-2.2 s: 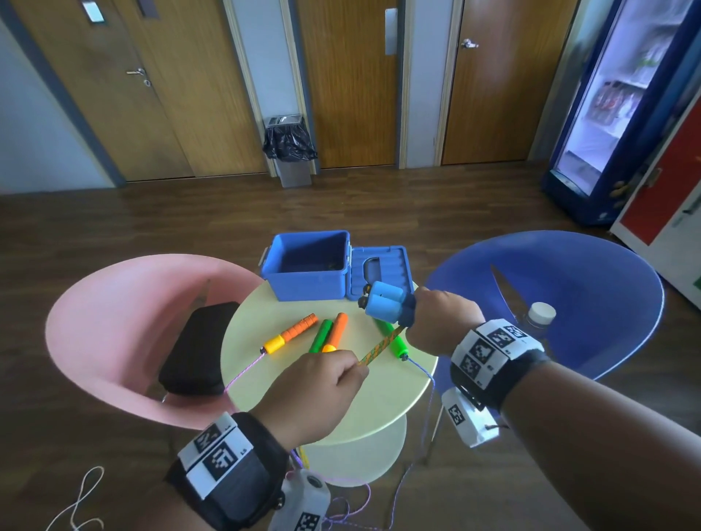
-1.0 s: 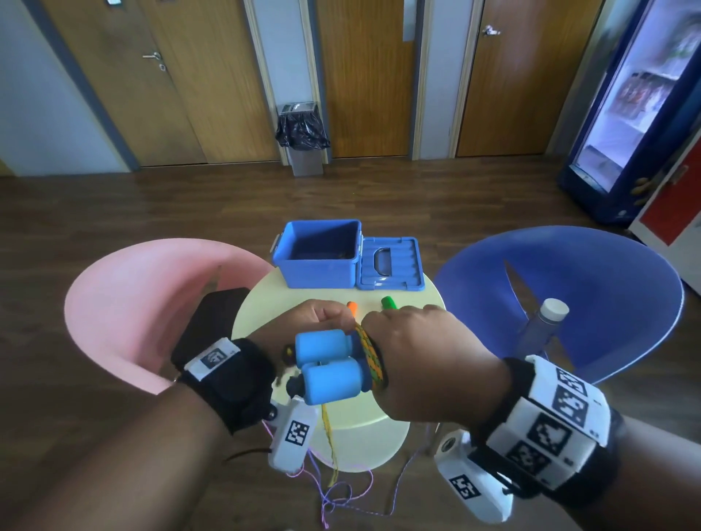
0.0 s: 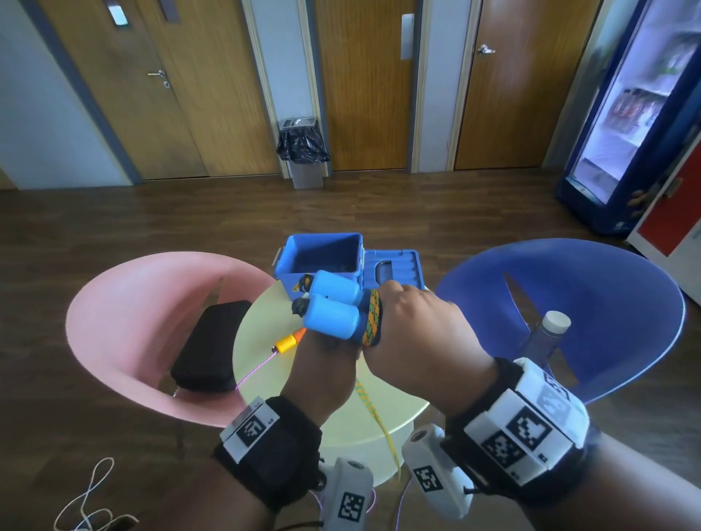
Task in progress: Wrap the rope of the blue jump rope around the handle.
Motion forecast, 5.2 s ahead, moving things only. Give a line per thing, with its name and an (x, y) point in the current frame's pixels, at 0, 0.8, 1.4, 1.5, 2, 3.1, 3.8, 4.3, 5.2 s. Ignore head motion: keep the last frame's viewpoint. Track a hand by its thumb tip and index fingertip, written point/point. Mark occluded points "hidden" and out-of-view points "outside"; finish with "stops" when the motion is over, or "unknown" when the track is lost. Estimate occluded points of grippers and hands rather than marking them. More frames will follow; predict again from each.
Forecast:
blue-handled jump rope with yellow-green cord: (355, 312) (345, 335) (367, 319) (369, 320) (369, 383) (387, 366) (367, 405) (345, 367) (335, 295)
left hand: (360, 333)/(368, 337) (356, 350)/(351, 369) (360, 365)/(376, 375) (359, 365)/(374, 378) (364, 395)/(345, 396) (379, 392)/(352, 386) (372, 361)/(353, 363) (351, 332)/(342, 334) (358, 317)/(348, 338)
right hand: (366, 335)/(383, 314) (377, 361)/(387, 342) (407, 333)/(409, 321) (411, 334)/(409, 322) (403, 389)/(395, 367) (423, 375)/(421, 363) (419, 394)/(401, 369) (403, 381)/(397, 351) (379, 324)/(387, 299)

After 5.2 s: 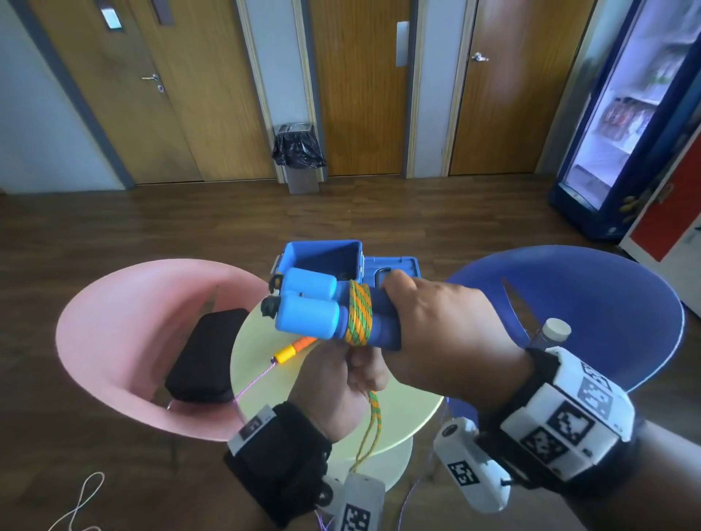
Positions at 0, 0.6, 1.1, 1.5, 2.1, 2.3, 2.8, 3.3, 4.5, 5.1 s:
blue-handled jump rope with yellow-green cord: (344, 311) (377, 308) (353, 425) (354, 443) (339, 442) (329, 433) (319, 434) (309, 318) (385, 291) (389, 395)
left hand: (366, 333)/(358, 357) (375, 366)/(383, 391) (365, 396)/(352, 392) (369, 406)/(352, 402) (340, 376)/(331, 392) (333, 375)/(321, 382) (330, 382)/(319, 385) (350, 364)/(333, 395) (363, 358)/(373, 385) (384, 368)/(358, 373)
right hand: (390, 341)/(398, 315) (420, 322)/(419, 310) (402, 406)/(394, 389) (407, 417)/(395, 397) (388, 412)/(380, 389) (380, 412)/(375, 388) (369, 413)/(367, 388) (358, 348)/(371, 322) (406, 307)/(418, 296) (412, 382)/(406, 351)

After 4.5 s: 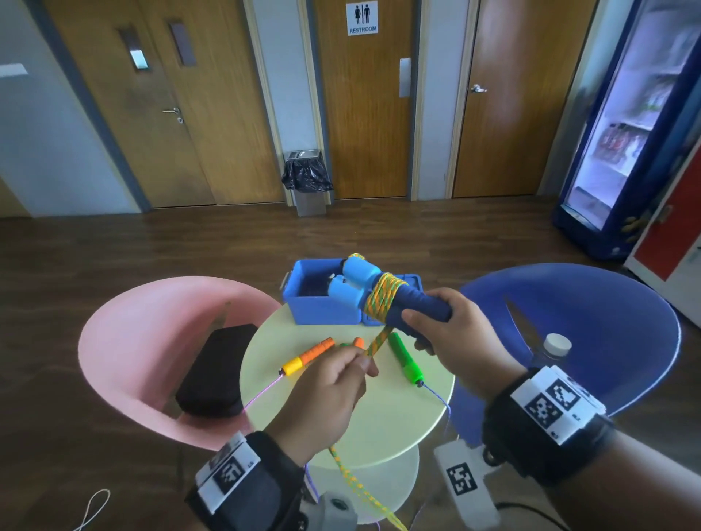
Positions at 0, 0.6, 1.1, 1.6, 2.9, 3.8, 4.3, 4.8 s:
blue-handled jump rope with yellow-green cord: (383, 297) (388, 390) (392, 356) (409, 340) (418, 387) (413, 383) (398, 361) (364, 372)
left hand: (364, 356)/(373, 380) (383, 364)/(360, 370) (378, 324)/(355, 353) (382, 318)/(377, 356) (389, 322)/(389, 306) (396, 311)/(395, 321) (377, 340)/(393, 334) (357, 341)/(358, 362)
right hand: (403, 312)/(414, 302) (408, 378)/(403, 350) (403, 324)/(402, 330) (405, 327)/(392, 335) (386, 375)/(390, 363) (391, 356)/(384, 369) (384, 331)/(371, 341) (377, 340)/(380, 325)

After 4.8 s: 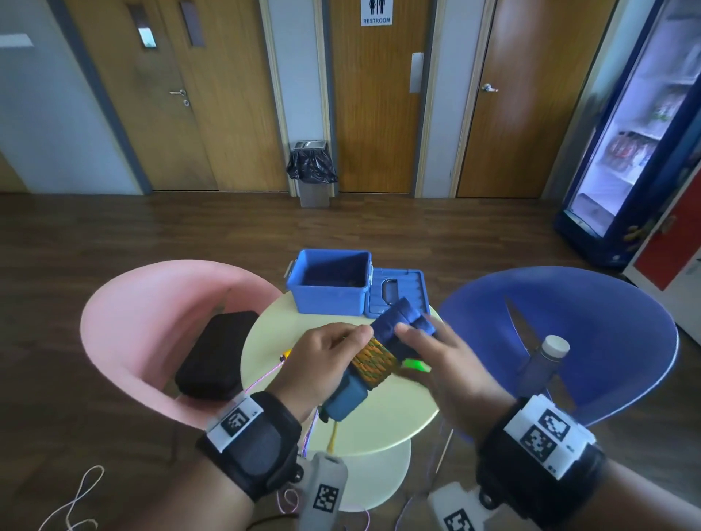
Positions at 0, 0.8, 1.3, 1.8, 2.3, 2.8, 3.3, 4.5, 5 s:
blue-handled jump rope with yellow-green cord: (375, 359) (368, 412) (372, 406) (349, 309) (368, 299) (393, 378) (414, 389) (428, 412) (410, 398)
left hand: (370, 328)/(368, 349) (380, 367)/(385, 372) (382, 330)/(401, 347) (382, 345)/(389, 359) (387, 358)/(395, 381) (386, 359)/(382, 352) (401, 383)/(380, 386) (396, 370)/(383, 380) (414, 346)/(410, 353)
right hand: (389, 328)/(391, 314) (374, 339)/(407, 359) (383, 322)/(407, 355) (392, 273)/(393, 313) (410, 268)/(415, 288) (395, 326)/(415, 331) (418, 324)/(434, 331) (411, 352)/(429, 357) (404, 313)/(427, 333)

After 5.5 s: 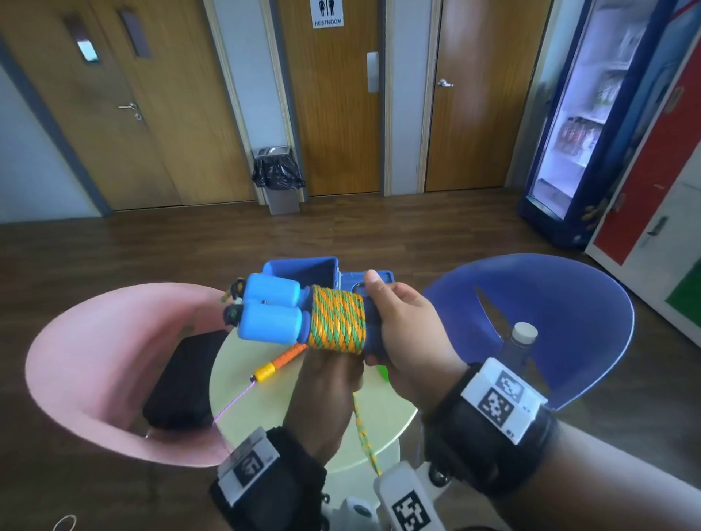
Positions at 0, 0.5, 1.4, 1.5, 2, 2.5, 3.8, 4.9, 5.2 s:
blue-handled jump rope with yellow-green cord: (320, 319) (306, 324) (331, 307) (331, 311) (328, 342) (334, 418) (339, 409) (299, 321) (290, 308)
left hand: (346, 347)/(358, 355) (337, 352)/(354, 346) (339, 356)/(350, 379) (341, 361)/(351, 381) (342, 389)/(332, 391) (345, 391)/(334, 401) (338, 378)/(301, 389) (357, 346)/(333, 361) (332, 344)/(342, 364)
right hand: (365, 274)/(362, 300) (352, 274)/(357, 313) (358, 320)/(383, 311) (356, 325)/(382, 315) (339, 349)/(362, 330) (334, 369)/(350, 355) (344, 371)/(366, 357) (374, 320)/(363, 299) (347, 310)/(354, 297)

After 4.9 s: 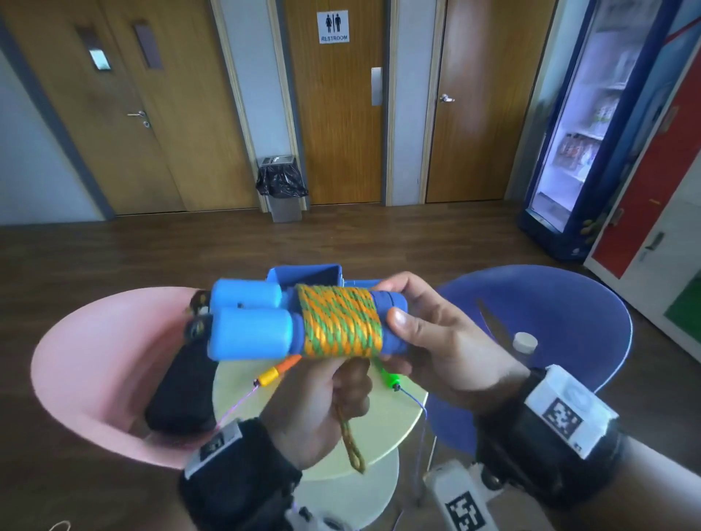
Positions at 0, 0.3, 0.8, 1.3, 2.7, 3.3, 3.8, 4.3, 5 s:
blue-handled jump rope with yellow-green cord: (315, 321) (305, 309) (336, 324) (361, 398) (374, 431) (371, 372) (372, 383) (363, 391) (387, 374)
left hand: (368, 346)/(346, 360) (343, 345)/(352, 365) (357, 368)/(363, 386) (360, 371)/(340, 389) (365, 371)/(353, 397) (337, 328)/(326, 362) (323, 332)/(322, 365) (344, 329)/(334, 358) (358, 318)/(341, 340)
right hand: (389, 319)/(376, 301) (361, 311)/(366, 300) (358, 322)/(376, 310) (358, 354)/(366, 350) (373, 357)/(366, 368) (364, 361)/(357, 363) (377, 361)/(345, 383) (357, 348)/(332, 383) (385, 319)/(351, 367)

